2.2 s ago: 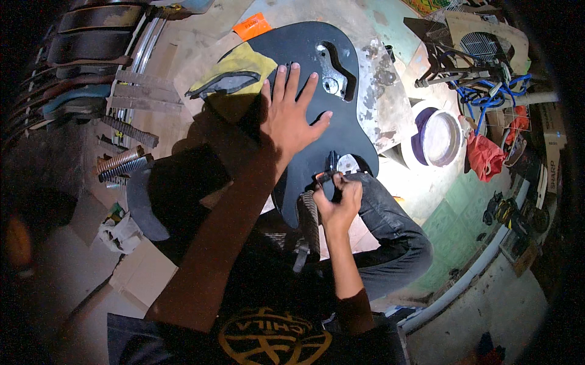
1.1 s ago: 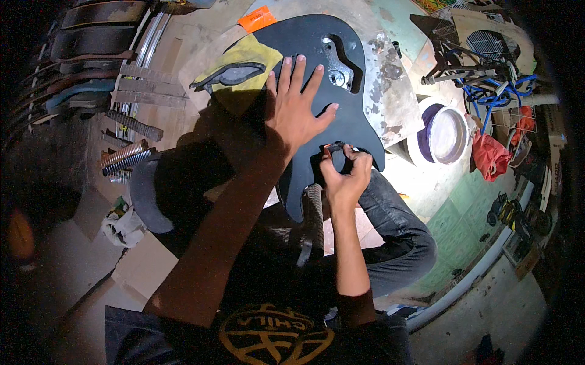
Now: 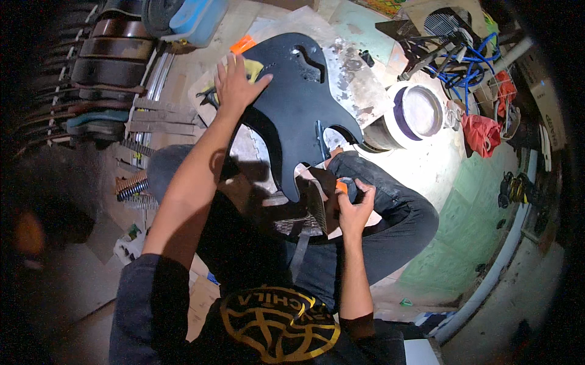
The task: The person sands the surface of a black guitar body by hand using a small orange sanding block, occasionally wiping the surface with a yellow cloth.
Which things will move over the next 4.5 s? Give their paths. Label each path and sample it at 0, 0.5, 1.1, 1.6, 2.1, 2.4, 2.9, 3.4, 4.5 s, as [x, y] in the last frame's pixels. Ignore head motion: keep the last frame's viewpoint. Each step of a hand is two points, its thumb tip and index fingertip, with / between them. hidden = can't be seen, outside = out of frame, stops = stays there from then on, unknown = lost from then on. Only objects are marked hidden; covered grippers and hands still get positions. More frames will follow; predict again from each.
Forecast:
yellow and grey cloth: [239, 78] [289, 125] [308, 173] [267, 63] [263, 74] stops
left hand: [269, 78]/[251, 53] [315, 141]/[324, 116] [324, 191]/[331, 177] [289, 68]/[279, 47] [326, 172]/[334, 135] [327, 137]/[316, 99] [321, 134]/[312, 99] [318, 164]/[320, 128] [322, 185]/[330, 144]
right hand: [340, 189]/[356, 183] [340, 182]/[354, 177] [351, 176]/[364, 172] [353, 175]/[365, 171] stops

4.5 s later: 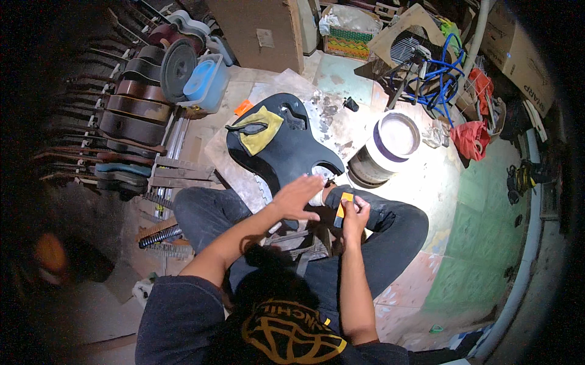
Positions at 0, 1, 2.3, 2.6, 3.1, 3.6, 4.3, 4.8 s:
orange and black sanding block: [344, 207] [340, 206] [336, 205] [333, 205] [333, 203] [337, 204] [347, 203] [348, 203]
left hand: [317, 214]/[319, 178] [314, 194]/[303, 162] [315, 210]/[314, 179] [305, 150]/[287, 125] [313, 158]/[308, 132] [329, 199]/[334, 175] [283, 180]/[264, 159] [309, 210]/[300, 175]
right hand: [344, 199]/[354, 197] [341, 196]/[352, 193] [337, 196]/[345, 193] [334, 196]/[341, 194] [333, 197]/[339, 194] [338, 194]/[344, 192] [347, 195]/[354, 194] [347, 196]/[354, 195]

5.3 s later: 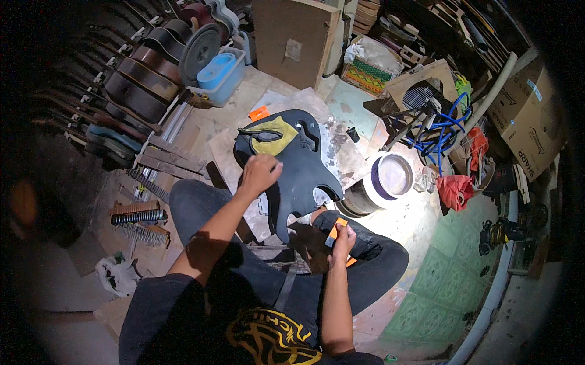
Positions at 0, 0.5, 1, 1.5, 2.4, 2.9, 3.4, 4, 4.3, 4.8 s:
orange and black sanding block: [335, 232] [282, 255] [313, 234] [353, 203] [343, 219] [331, 215] [332, 215] [330, 212] [333, 214] [327, 211]
yellow and grey cloth: [270, 136] [282, 129] [265, 122] [250, 149] [270, 135] [279, 144] [259, 129] [263, 137] stops
left hand: [279, 169]/[274, 158] [282, 142]/[268, 114] [272, 133]/[253, 127] [256, 159]/[237, 154] [273, 151]/[269, 131] [278, 163]/[277, 142] [259, 141]/[246, 124] [325, 175]/[312, 148] [324, 175]/[316, 149] [297, 186]/[277, 160]
right hand: [340, 223]/[343, 223] [277, 250]/[278, 238] [313, 226]/[318, 221] [359, 194]/[358, 192] [349, 210]/[348, 208] [335, 206]/[338, 204] stops

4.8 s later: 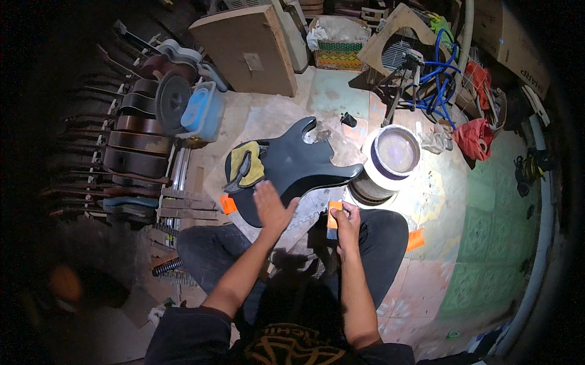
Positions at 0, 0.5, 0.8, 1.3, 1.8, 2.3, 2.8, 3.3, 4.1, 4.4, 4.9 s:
black guitar body: [282, 169] [282, 169] [282, 169] [282, 169] [282, 169] [282, 169] [282, 169] [282, 169] [282, 169] [282, 169] [293, 173]
orange and black sanding block: [334, 218] [340, 218] [337, 217] [340, 218] [342, 220] [348, 221] [337, 219] [319, 229] [315, 228] [370, 203] [406, 156]
yellow and grey cloth: [245, 165] [245, 165] [245, 165] [245, 165] [245, 165] [245, 165] [245, 165] [245, 165] [245, 165] [245, 165] [249, 177]
left hand: [300, 200]/[272, 180] [266, 200]/[245, 189] [289, 213]/[271, 195] [298, 215]/[274, 195] [333, 201]/[313, 175] [356, 201]/[360, 181] [319, 211]/[320, 200] [311, 224]/[312, 210] [308, 221]/[306, 208] [278, 170]/[272, 161] [279, 163]/[265, 143]
right hand: [335, 210]/[343, 204] [338, 209]/[346, 203] [336, 209]/[345, 203] [338, 209]/[348, 204] [343, 209]/[352, 204] [340, 216]/[356, 210] [349, 210]/[336, 202] [330, 219]/[313, 210] [323, 222]/[312, 209] [372, 201]/[377, 183] [402, 160]/[410, 150]

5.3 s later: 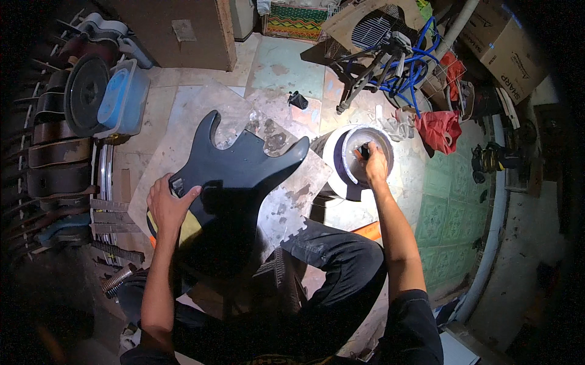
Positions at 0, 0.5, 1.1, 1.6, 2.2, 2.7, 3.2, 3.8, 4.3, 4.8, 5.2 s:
orange and black sanding block: [364, 151] [315, 156] [263, 183] [256, 228] [260, 253] [257, 221] [258, 201] [250, 211] [250, 189] [253, 252] [265, 257]
yellow and grey cloth: [181, 226] [168, 237] [185, 229] stops
left hand: [195, 190]/[168, 175] [198, 191]/[169, 178] [218, 189]/[186, 165] [223, 190]/[200, 162] stops
right hand: [362, 154]/[367, 147] [307, 164]/[317, 145] [269, 200]/[267, 185] [264, 227]/[261, 219] [266, 250]/[264, 243] [266, 227]/[261, 217] [265, 221]/[262, 212] [259, 218]/[256, 208] [258, 209]/[254, 198] [256, 243]/[256, 234] [266, 257]/[264, 247]

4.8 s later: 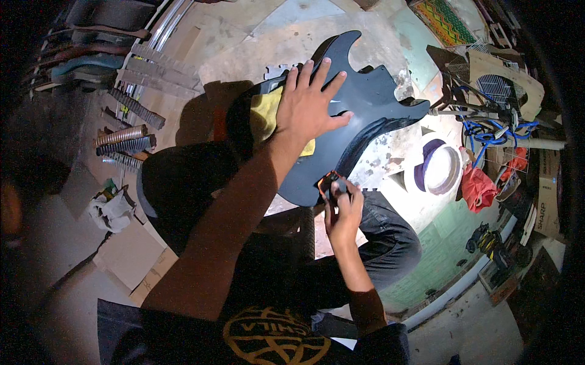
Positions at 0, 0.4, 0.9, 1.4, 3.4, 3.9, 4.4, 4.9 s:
orange and black sanding block: [331, 186] [334, 195] [352, 156] [412, 123] [375, 129] [416, 119] [345, 157] [358, 133]
right hand: [339, 179]/[346, 172] [333, 196]/[341, 187] [354, 164]/[365, 157] [403, 131]/[412, 127] [374, 138]/[386, 128] [399, 131]/[408, 119] [348, 158]/[358, 144] [350, 151]/[355, 139]

